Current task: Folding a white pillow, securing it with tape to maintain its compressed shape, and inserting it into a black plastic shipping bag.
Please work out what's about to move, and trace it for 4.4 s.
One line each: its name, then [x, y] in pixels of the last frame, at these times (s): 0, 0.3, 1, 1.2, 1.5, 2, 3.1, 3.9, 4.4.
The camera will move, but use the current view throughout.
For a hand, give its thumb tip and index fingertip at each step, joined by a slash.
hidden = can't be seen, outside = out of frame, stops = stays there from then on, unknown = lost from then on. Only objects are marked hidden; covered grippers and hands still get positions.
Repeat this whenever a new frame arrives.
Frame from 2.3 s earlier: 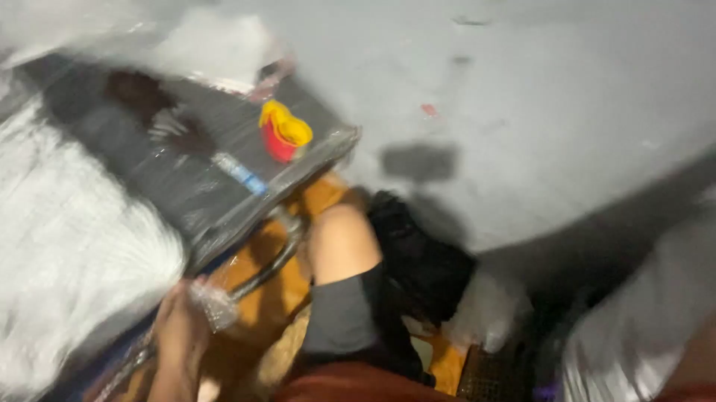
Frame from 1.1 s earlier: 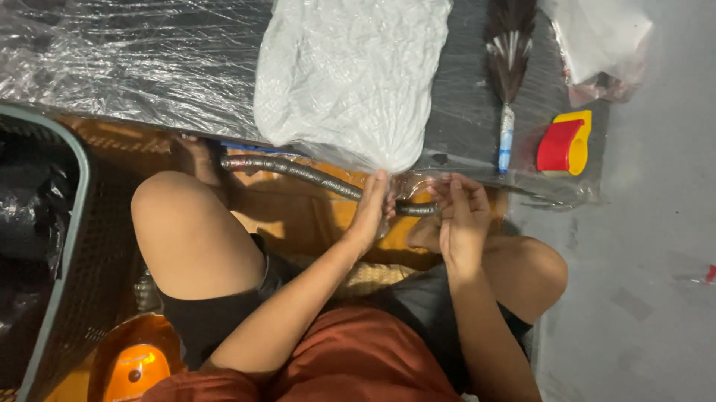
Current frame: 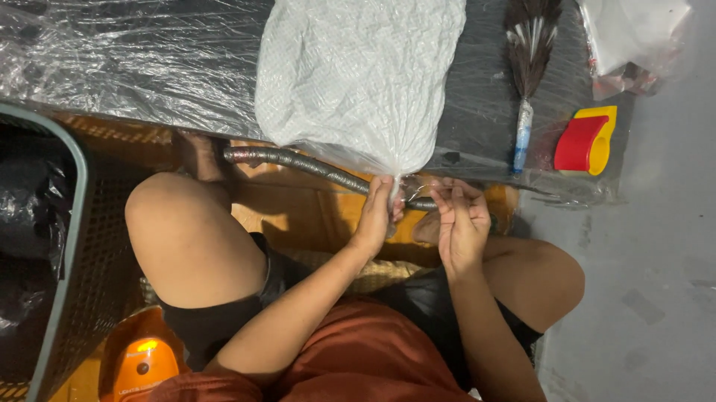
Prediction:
strip of clear tape: [416, 190] [416, 190] [412, 190] [413, 189] [414, 189] [415, 188] [377, 184] [369, 182] [379, 185]
right hand: [458, 191]/[458, 186] [457, 191]/[457, 191] [435, 189]/[435, 182] [436, 189]/[439, 177] [435, 189]/[436, 182] [437, 190]/[435, 179] [378, 182]/[374, 178] [361, 173]/[361, 173] [396, 191]/[401, 191]

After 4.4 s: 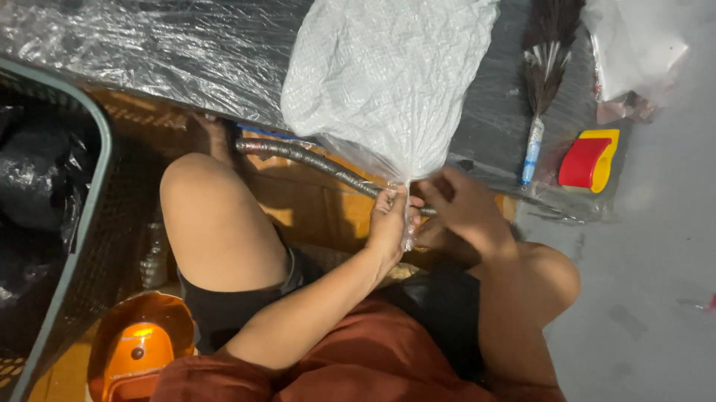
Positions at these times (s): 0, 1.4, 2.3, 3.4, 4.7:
strip of clear tape: [396, 186] [437, 199] hidden hidden [437, 199]
left hand: [402, 187]/[404, 195] [425, 199]/[424, 195] [416, 201]/[415, 200] [417, 200]/[419, 194] [427, 191]/[427, 204]
right hand: [417, 193]/[420, 193] [455, 196]/[449, 195] [417, 189]/[415, 195] [415, 200]/[415, 195] [451, 199]/[452, 192]

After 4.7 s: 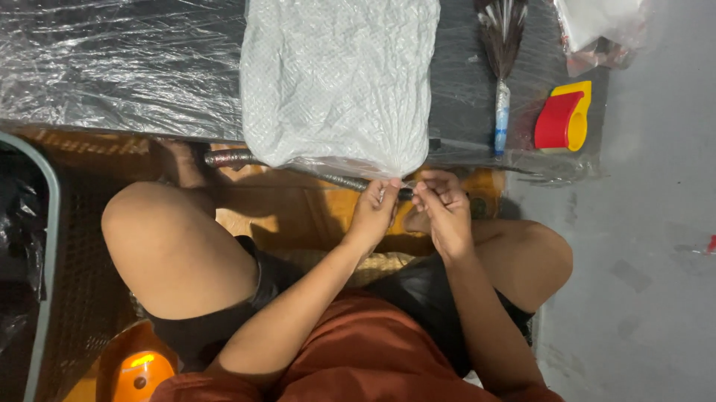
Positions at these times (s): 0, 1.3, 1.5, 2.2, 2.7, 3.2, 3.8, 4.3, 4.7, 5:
white pillow in clear plastic bag: [340, 65] [337, 64] [336, 64] [336, 66] [337, 67] [337, 68] [339, 55] [337, 55] [339, 52] [342, 42]
right hand: [421, 184]/[423, 176] [420, 188]/[416, 181] [422, 187]/[417, 180] [425, 191]/[409, 184] [417, 187]/[416, 178] [419, 185]/[411, 182] [413, 186]/[408, 177] [412, 185]/[408, 181] [413, 188]/[403, 182] [403, 186]/[398, 183]

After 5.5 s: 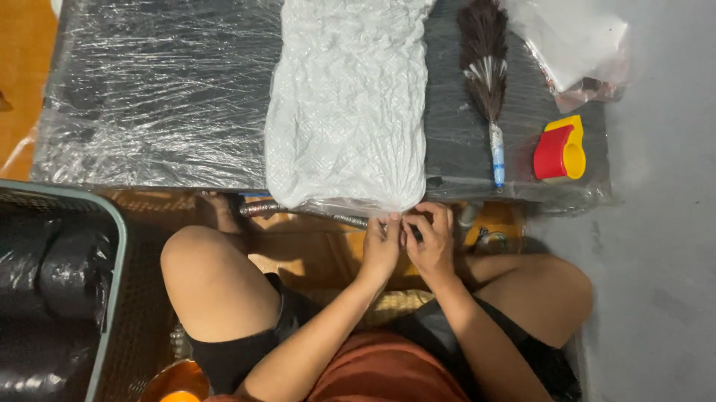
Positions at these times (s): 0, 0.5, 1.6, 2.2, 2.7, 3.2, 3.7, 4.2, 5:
white pillow in clear plastic bag: [350, 94] [350, 80] [365, 60] [372, 58] [369, 61] [371, 62] [363, 61] [362, 51] [354, 40]
left hand: [394, 215]/[392, 225] [397, 216]/[393, 222] [381, 199]/[396, 169] [295, 150]/[283, 145] [308, 160]/[310, 148] [353, 176]/[353, 144] [353, 175]/[391, 143] [374, 149]/[389, 136] [379, 152]/[386, 112]
right hand: [406, 222]/[406, 221] [404, 217]/[397, 208] [431, 160]/[425, 150] [432, 158]/[430, 149] [426, 170]/[425, 161] [428, 162]/[427, 154] [425, 165]/[423, 154] [387, 172]/[415, 134] [382, 150]/[393, 133]

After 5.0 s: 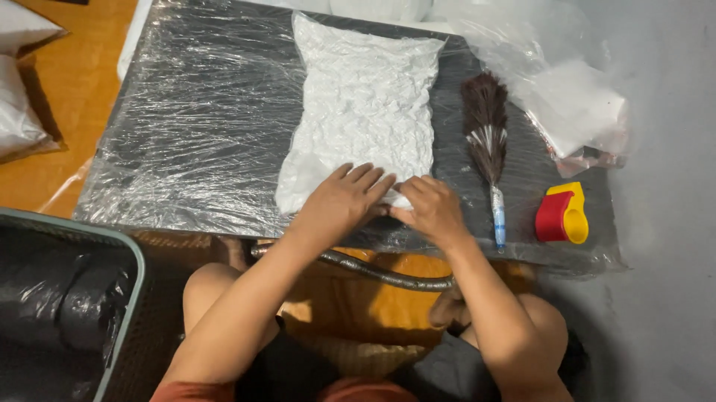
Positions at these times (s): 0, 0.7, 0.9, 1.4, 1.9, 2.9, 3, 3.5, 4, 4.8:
white pillow in clear plastic bag: [362, 115] [369, 158] [371, 167] [371, 167] [369, 165] [369, 160] [368, 160] [365, 157] [369, 150] [369, 140]
left hand: [380, 212]/[388, 178] [357, 242]/[331, 219] [368, 246]/[339, 235] [363, 228]/[347, 205] [379, 263]/[386, 203] [380, 242]/[380, 201] [380, 241]/[380, 201] [381, 237]/[370, 192] [394, 227]/[370, 172] [396, 187]/[365, 159]
right hand: [386, 208]/[397, 193] [404, 233]/[415, 219] [406, 236]/[415, 225] [397, 218]/[407, 226] [396, 212]/[405, 217] [385, 244]/[397, 193] [383, 252]/[393, 196] [390, 236]/[398, 198] [393, 219]/[397, 188] [389, 161]/[398, 155]

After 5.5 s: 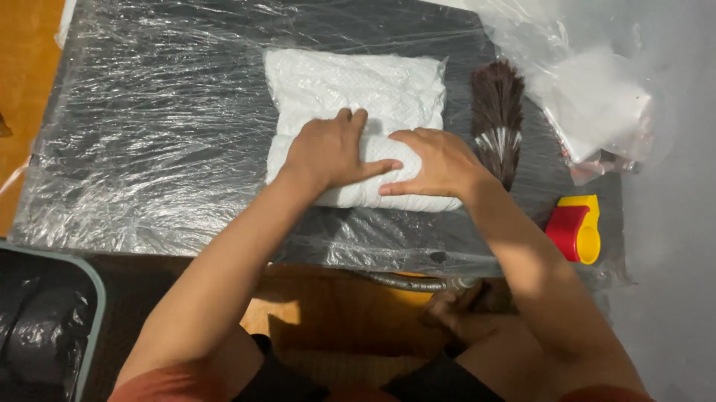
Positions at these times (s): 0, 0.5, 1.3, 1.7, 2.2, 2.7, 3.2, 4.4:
white pillow in clear plastic bag: [360, 134] [363, 138] [368, 194] [367, 171] [365, 164] [369, 162] [366, 165] [371, 144]
left hand: [398, 169]/[360, 126] [392, 181]/[348, 143] [397, 206]/[351, 184] [386, 147]/[347, 159] [388, 124]/[347, 145] [401, 166]/[352, 135] [396, 171]/[350, 141] [386, 89]/[351, 116]
right hand: [383, 197]/[390, 140] [385, 195]/[397, 139] [383, 228]/[392, 184] [382, 173]/[388, 164] [381, 153]/[390, 160] [384, 154]/[383, 155] [379, 145]/[378, 129] [375, 84]/[376, 88]

